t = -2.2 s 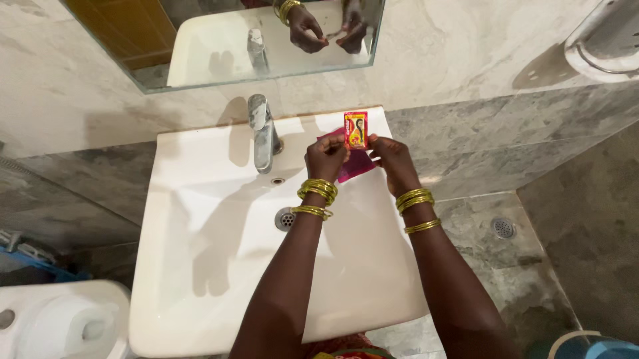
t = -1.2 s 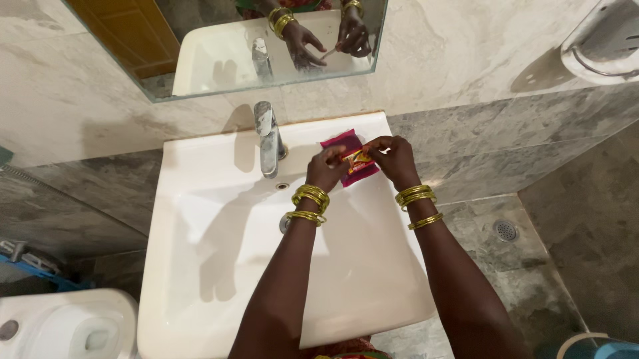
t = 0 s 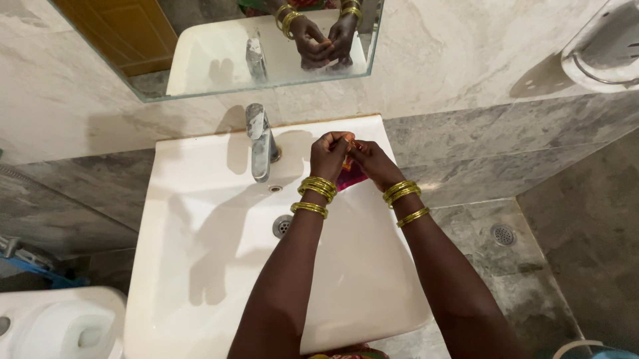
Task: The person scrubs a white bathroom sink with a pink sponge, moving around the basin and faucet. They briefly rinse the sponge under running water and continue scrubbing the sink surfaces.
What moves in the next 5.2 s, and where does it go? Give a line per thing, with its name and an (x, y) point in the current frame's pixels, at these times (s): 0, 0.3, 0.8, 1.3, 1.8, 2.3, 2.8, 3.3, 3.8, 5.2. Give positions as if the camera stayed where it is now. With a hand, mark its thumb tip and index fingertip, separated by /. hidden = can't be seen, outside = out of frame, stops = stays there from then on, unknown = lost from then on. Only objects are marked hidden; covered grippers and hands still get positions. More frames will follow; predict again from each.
small red and yellow sachet: (348, 157) (345, 158) (346, 153) (355, 143) (356, 141) (338, 142) (333, 145) (383, 140) (478, 144) (582, 78)
left hand: (349, 137)/(351, 136) (344, 131)/(348, 129) (350, 145)/(350, 140) (353, 136)/(355, 132) (350, 139)/(351, 131) (333, 137)/(331, 135) (328, 140)/(323, 139) (377, 136)/(376, 135) (464, 143)/(471, 131) (476, 126)/(471, 111)
right hand: (347, 147)/(344, 157) (343, 160)/(340, 156) (346, 146)/(345, 158) (346, 150)/(347, 151) (345, 150)/(347, 148) (341, 150)/(342, 144) (342, 175)/(347, 147) (388, 140)/(389, 137) (488, 144)/(492, 138) (582, 68)/(575, 65)

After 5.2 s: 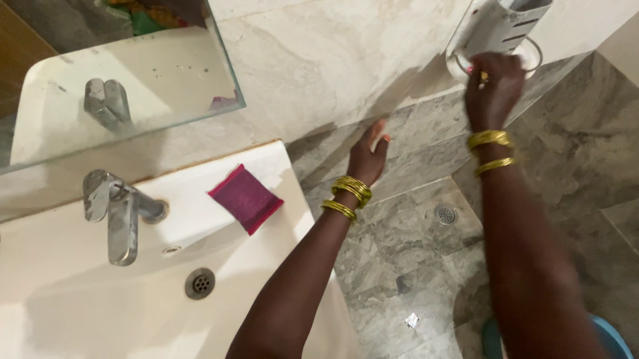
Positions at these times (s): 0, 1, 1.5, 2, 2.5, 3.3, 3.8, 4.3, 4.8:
pink scrub sponge: (245, 198) (224, 202) (175, 209) (182, 185) (175, 196) (237, 163) (270, 206) (262, 159) (165, 181)
left hand: (387, 138)/(381, 121) (235, 216)/(213, 197) (170, 242)/(147, 219) (181, 228)/(176, 225) (198, 233)/(184, 206) (188, 231)/(181, 205) (193, 238)/(185, 209) (187, 244)/(184, 213) (182, 241)/(184, 216)
right hand: (480, 65)/(472, 64) (232, 206)/(247, 185) (182, 234)/(175, 212) (198, 203)/(191, 186) (194, 211)/(188, 196) (233, 182)/(232, 161) (272, 224)/(272, 198) (258, 179)/(258, 154) (175, 205)/(164, 186)

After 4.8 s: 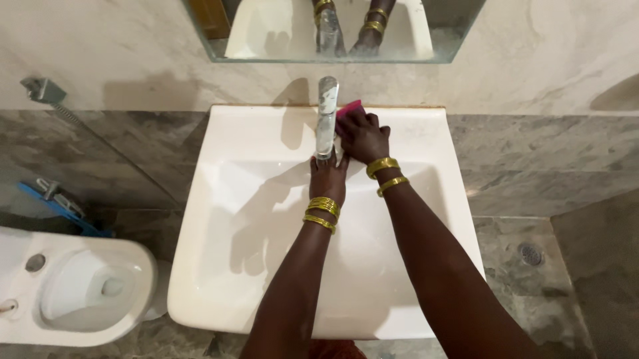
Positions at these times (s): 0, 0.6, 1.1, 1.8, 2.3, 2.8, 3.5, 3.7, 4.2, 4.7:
pink scrub sponge: (351, 115) (327, 146) (283, 124) (221, 126) (286, 127) (206, 131) (199, 178) (201, 158) (190, 264) (186, 263)
left hand: (338, 170)/(345, 150) (271, 173)/(255, 144) (239, 174)/(221, 145) (230, 170)/(199, 138) (225, 161)/(209, 141) (190, 147)/(178, 136) (175, 177)/(187, 171) (169, 194)/(176, 182) (188, 204)/(203, 198) (183, 207)/(191, 197)
right hand: (343, 139)/(340, 121) (316, 171)/(318, 150) (267, 140)/(276, 116) (219, 147)/(213, 125) (270, 136)/(274, 116) (202, 154)/(196, 133) (200, 200)/(188, 185) (201, 175)/(190, 160) (203, 289)/(184, 277) (201, 285)/(187, 277)

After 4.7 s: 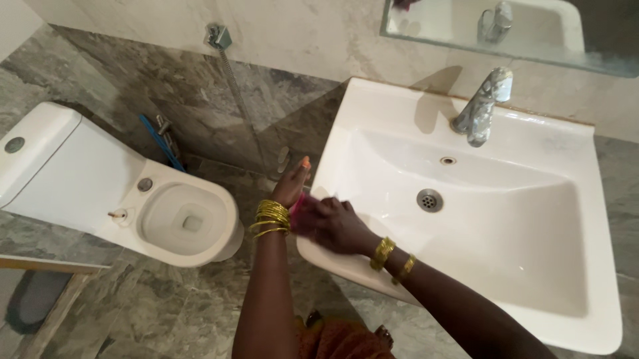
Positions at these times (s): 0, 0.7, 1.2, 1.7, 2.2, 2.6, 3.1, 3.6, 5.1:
pink scrub sponge: (308, 214) (399, 133) (380, 120) (437, 116) (436, 137) (491, 153) (467, 114) (499, 132) (504, 130)
left hand: (305, 165)/(307, 159) (355, 161)/(347, 127) (354, 157)/(353, 123) (358, 162)/(352, 122) (360, 159)/(351, 124) (427, 169)/(434, 140) (446, 168)/(444, 136) (448, 166)/(458, 142) (443, 163)/(440, 146)
right hand: (317, 238)/(306, 227) (387, 154)/(397, 128) (367, 133)/(373, 116) (414, 117)/(431, 99) (426, 152)/(430, 131) (478, 164)/(480, 148) (491, 111)/(486, 110) (472, 164)/(480, 135) (494, 148)/(487, 130)

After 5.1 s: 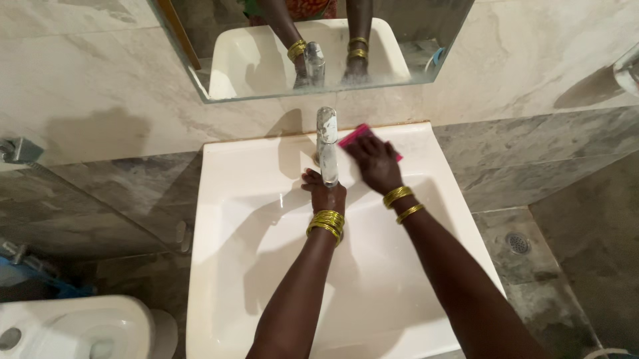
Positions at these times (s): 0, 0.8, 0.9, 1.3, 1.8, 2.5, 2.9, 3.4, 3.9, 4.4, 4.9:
pink scrub sponge: (361, 143) (442, 173) (437, 171) (438, 177) (443, 193) (481, 260) (485, 302) (399, 324) (349, 329) (436, 300) (428, 268)
left hand: (326, 187)/(318, 173) (327, 190)/(318, 175) (329, 190)/(320, 176) (387, 213)/(386, 180) (455, 246)/(428, 214) (473, 319)/(440, 278) (459, 332)/(428, 312) (383, 276)/(380, 271) (360, 278)/(356, 254) (378, 318)/(364, 285) (410, 310)/(396, 276)
right hand: (361, 160)/(349, 147) (433, 195)/(430, 179) (432, 195)/(429, 179) (435, 197)/(426, 184) (440, 211)/(436, 200) (474, 273)/(471, 257) (475, 311)/(472, 296) (385, 328)/(380, 323) (334, 348)/(330, 336) (426, 304)/(432, 303) (431, 285)/(425, 273)

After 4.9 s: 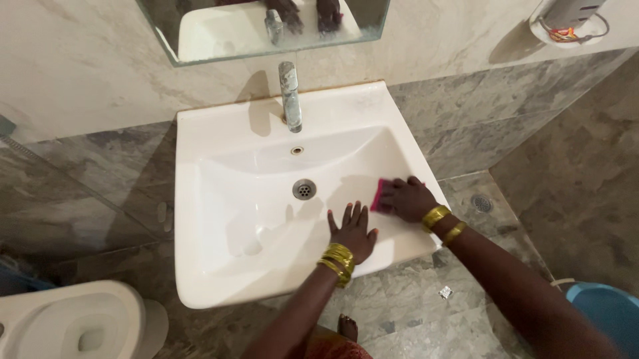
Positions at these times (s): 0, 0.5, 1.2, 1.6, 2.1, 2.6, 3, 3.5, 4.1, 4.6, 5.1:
pink scrub sponge: (387, 196) (392, 189) (363, 158) (307, 181) (342, 168) (256, 159) (349, 147) (276, 151) (257, 157) (210, 137) (199, 129)
left hand: (374, 230)/(362, 206) (380, 229)/(359, 207) (341, 225)/(323, 207) (336, 231)/(315, 211) (295, 225)/(273, 207) (262, 214)/(240, 192) (226, 208)/(212, 181) (225, 209)/(214, 182) (222, 208)/(212, 174) (222, 201)/(205, 165) (225, 196)/(203, 165)
right hand: (390, 209)/(386, 202) (389, 199)/(390, 199) (360, 166)/(366, 161) (309, 193)/(301, 179) (342, 173)/(337, 170) (259, 177)/(246, 174) (346, 162)/(337, 158) (286, 166)/(268, 157) (269, 172)/(249, 162) (221, 146)/(204, 132) (199, 145)/(193, 127)

